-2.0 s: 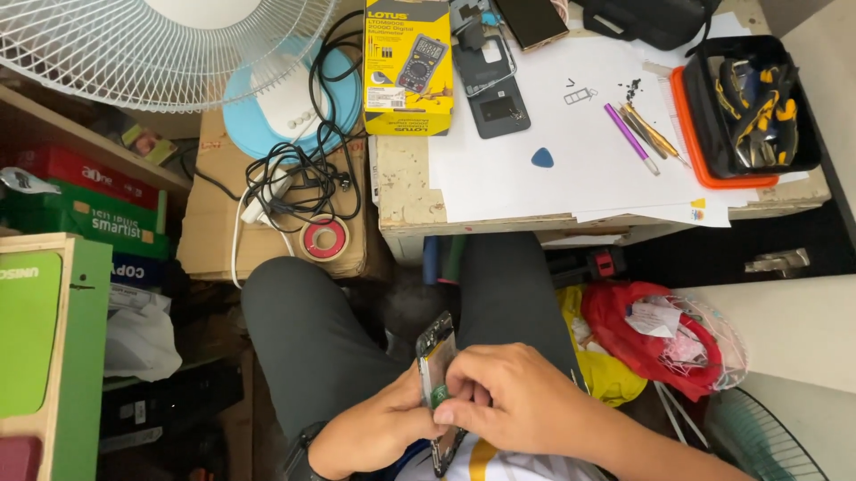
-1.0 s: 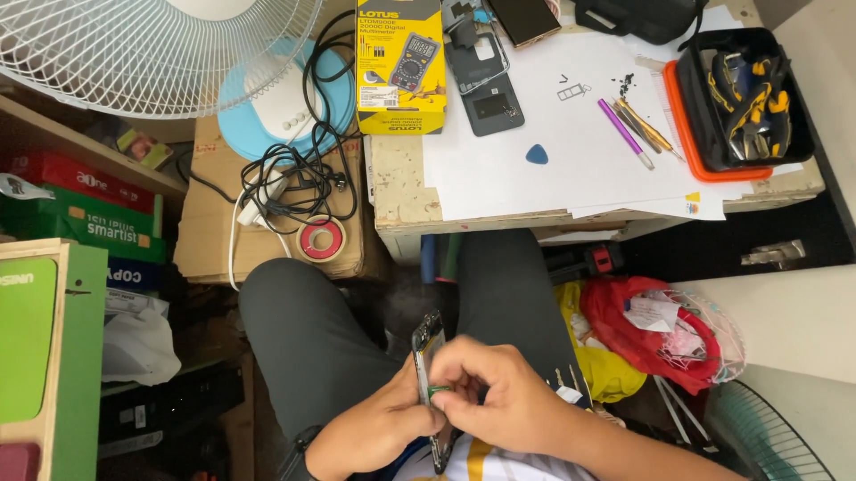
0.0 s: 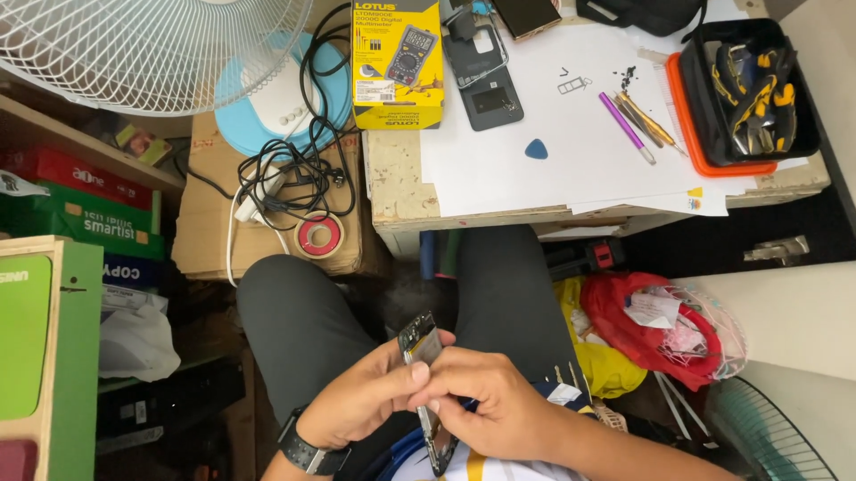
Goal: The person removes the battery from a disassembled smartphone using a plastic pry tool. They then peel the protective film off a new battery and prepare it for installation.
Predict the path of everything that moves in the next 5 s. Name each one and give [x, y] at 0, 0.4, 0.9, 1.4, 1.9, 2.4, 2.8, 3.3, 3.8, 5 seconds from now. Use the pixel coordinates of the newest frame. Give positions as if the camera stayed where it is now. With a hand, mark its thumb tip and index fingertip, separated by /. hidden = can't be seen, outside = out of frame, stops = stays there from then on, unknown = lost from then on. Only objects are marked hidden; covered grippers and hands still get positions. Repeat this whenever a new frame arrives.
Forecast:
disassembled smartphone body: [428, 387] [421, 397] [426, 395] [438, 403] [439, 438] [445, 420] [448, 418] [440, 418] [443, 434] [450, 440]
white and yellow phone battery with film: [428, 355] [420, 377] [426, 378] [443, 391] [447, 433] [453, 414] [454, 408] [448, 406] [448, 419] [457, 431]
left hand: [424, 366]/[451, 340] [426, 425]/[444, 362] [430, 426]/[445, 354] [439, 466]/[473, 353] outside/[474, 417] [460, 472]/[474, 403] [464, 474]/[478, 404] outside/[470, 414] outside/[467, 423] outside/[489, 422]
right hand: [432, 393]/[410, 401] [426, 407]/[424, 380] [438, 434]/[436, 410] [448, 446]/[479, 453] [458, 480]/[512, 473] [474, 479]/[505, 463] [469, 473]/[505, 457] [457, 464]/[491, 477] [448, 468]/[504, 471] outside/[527, 470]

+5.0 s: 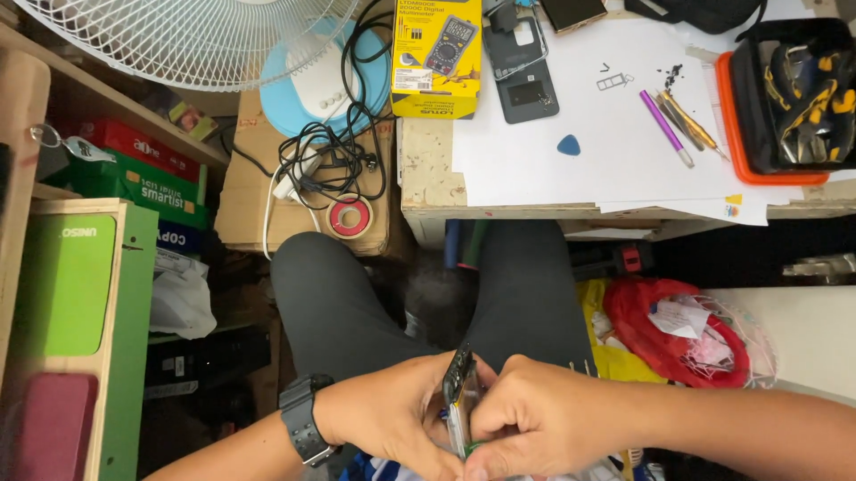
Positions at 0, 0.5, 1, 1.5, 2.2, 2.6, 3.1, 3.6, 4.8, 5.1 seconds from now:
disassembled smartphone body: [457, 418] [458, 410] [457, 399] [464, 428] [461, 444] [438, 445] [419, 413] [416, 367] [426, 363] [428, 361]
white and yellow phone battery with film: [464, 410] [465, 398] [465, 381] [468, 391] [467, 410] [476, 440] [460, 397] [460, 325] [473, 334] [474, 332]
left hand: [465, 474]/[496, 406] [457, 478]/[508, 384] [476, 474]/[503, 368] [464, 463]/[491, 428] [459, 473]/[471, 423] [446, 457]/[475, 413] [439, 402]/[460, 374] [375, 317]/[444, 305] [371, 308]/[447, 307] [374, 309]/[444, 305]
right hand: [465, 473]/[529, 454] [455, 446]/[510, 466] [453, 423]/[494, 455] [450, 405]/[484, 439] [452, 436]/[495, 469] [472, 455]/[526, 456] [472, 405]/[514, 431] [490, 332]/[483, 326] [463, 326]/[459, 319] [467, 326]/[465, 322]

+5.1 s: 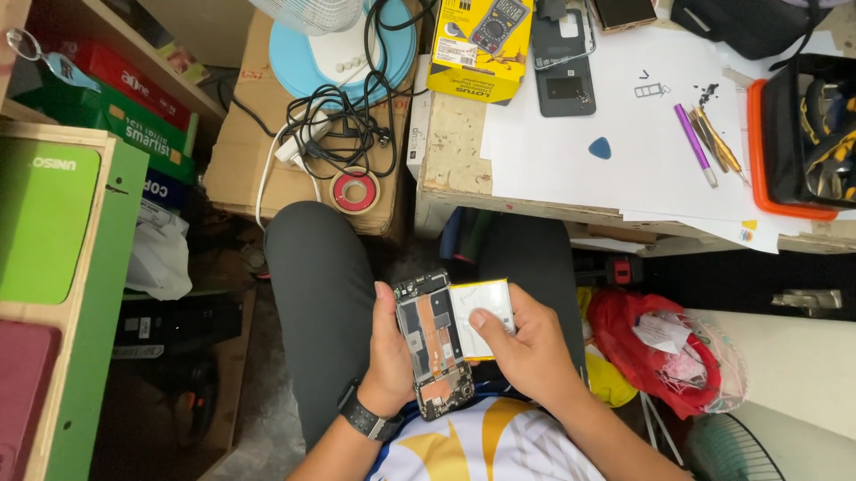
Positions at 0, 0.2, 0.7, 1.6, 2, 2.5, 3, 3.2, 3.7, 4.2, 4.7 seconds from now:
disassembled smartphone body: [432, 345] [435, 342] [445, 334] [466, 302] [465, 295] [470, 288] [476, 278] [497, 269] [488, 253] [492, 229] [489, 231]
white and yellow phone battery with film: [483, 321] [485, 318] [489, 313] [490, 284] [490, 281] [493, 283] [501, 276] [526, 259] [510, 255] [515, 241] [507, 244]
left hand: [382, 285]/[454, 290] [389, 286]/[465, 283] [400, 289]/[478, 285] [445, 256]/[485, 255] [445, 252]/[485, 250] [449, 248]/[488, 243] [455, 235]/[501, 222] [470, 240]/[516, 203] [465, 226]/[515, 211] [476, 212]/[519, 198] [475, 224]/[507, 199]
right hand: [477, 313]/[473, 309] [477, 313]/[488, 318] [472, 306]/[480, 316] [480, 278]/[475, 265] [479, 277]/[473, 263] [489, 273]/[483, 262] [491, 265]/[489, 254] [516, 247]/[513, 232] [500, 257]/[506, 228] [509, 248]/[511, 228] [502, 251]/[500, 228]

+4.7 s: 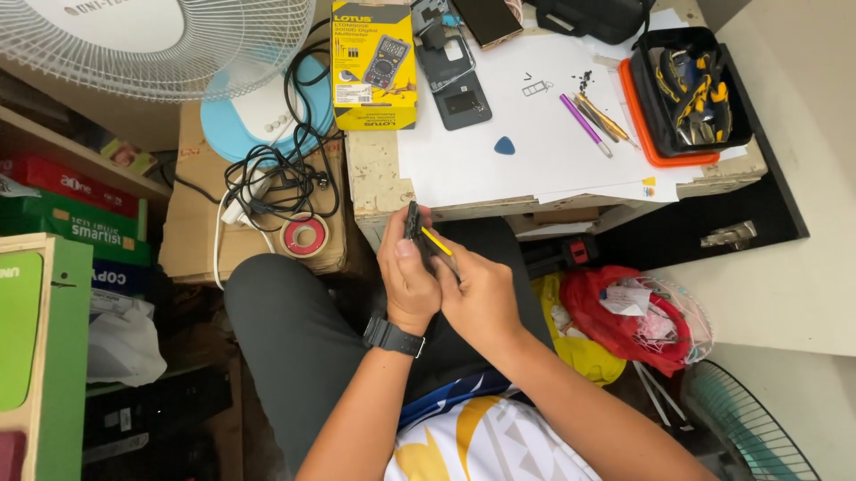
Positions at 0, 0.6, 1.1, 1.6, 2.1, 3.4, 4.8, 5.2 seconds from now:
disassembled smartphone body: [419, 243] [407, 241] [385, 246] [382, 242] [378, 245] [362, 248] [439, 186] [428, 180]
white and yellow phone battery with film: [439, 251] [422, 255] [408, 258] [398, 277] [390, 289] [385, 297] [538, 211] [534, 203]
left hand: [401, 240]/[430, 211] [375, 233]/[420, 216] [334, 233]/[383, 205] [330, 230]/[386, 204] [321, 230]/[377, 207] [307, 237]/[358, 207] [433, 153]/[430, 134] [449, 155]/[445, 138]
right hand: [436, 258]/[429, 238] [434, 265]/[424, 245] [425, 275]/[420, 259] [421, 290]/[406, 272] [421, 303]/[403, 284] [416, 314]/[398, 293] [530, 206]/[529, 198] [526, 203]/[523, 185]

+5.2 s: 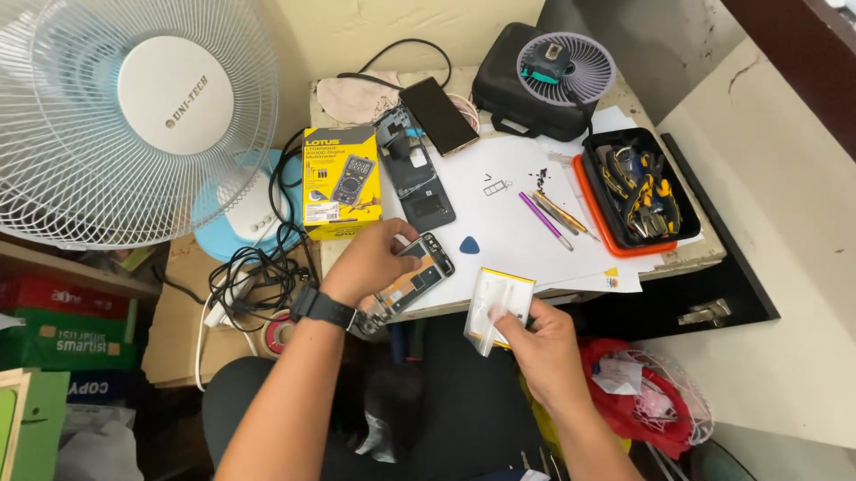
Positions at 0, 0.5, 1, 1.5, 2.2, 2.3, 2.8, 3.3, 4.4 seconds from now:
white and yellow phone battery with film: [500, 309] [484, 308] [442, 332] [395, 370] [411, 405] [419, 421] [428, 445] [441, 433] [445, 444]
left hand: [419, 260]/[416, 243] [407, 267]/[416, 246] [417, 353]/[412, 328] [339, 347]/[375, 332] [375, 353]/[399, 357] [386, 359]/[415, 375] [413, 372]/[442, 396] [428, 398]/[441, 370] [438, 392]/[455, 382]
right hand: [492, 311]/[489, 290] [477, 311]/[474, 291] [434, 341]/[435, 321] [399, 395]/[387, 361] [436, 383]/[434, 358] [434, 387]/[425, 372] [445, 383]/[429, 378] [463, 364]/[442, 355] [458, 367]/[447, 356]

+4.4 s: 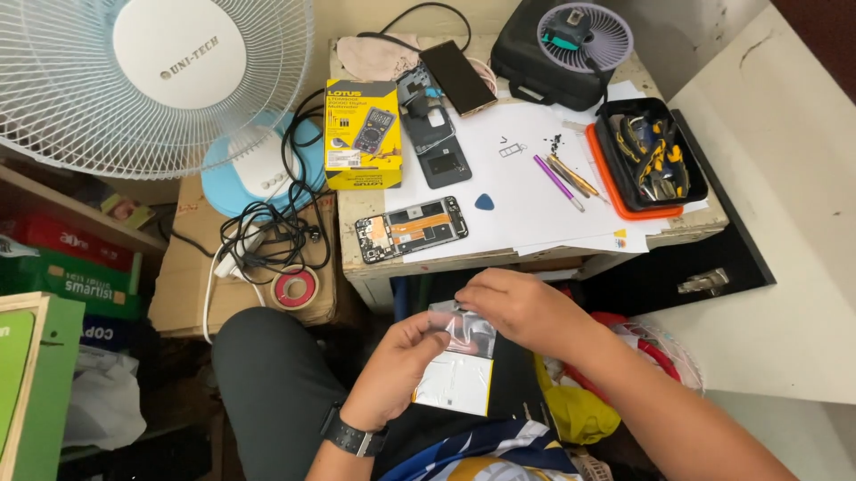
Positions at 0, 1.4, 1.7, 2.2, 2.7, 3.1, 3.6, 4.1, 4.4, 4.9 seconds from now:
white and yellow phone battery with film: [455, 379] [452, 302] [442, 298] [426, 288] [430, 290] [430, 292] [428, 291] [430, 296] [447, 308] [447, 325]
left hand: [448, 333]/[465, 326] [405, 317]/[428, 280] [417, 300]/[421, 279] [409, 300]/[407, 277] [416, 304]/[417, 283] [417, 306]/[418, 283] [419, 306]/[420, 282] [413, 309]/[420, 280] [435, 356]/[444, 284] [430, 307]/[441, 299]
right hand: [471, 306]/[460, 297] [477, 330]/[466, 323] [468, 332]/[460, 327] [479, 302]/[479, 272] [465, 301]/[469, 298] [461, 310]/[470, 293] [460, 306]/[465, 288] [461, 299]/[462, 281] [472, 283]/[469, 276] [477, 280]/[472, 267]

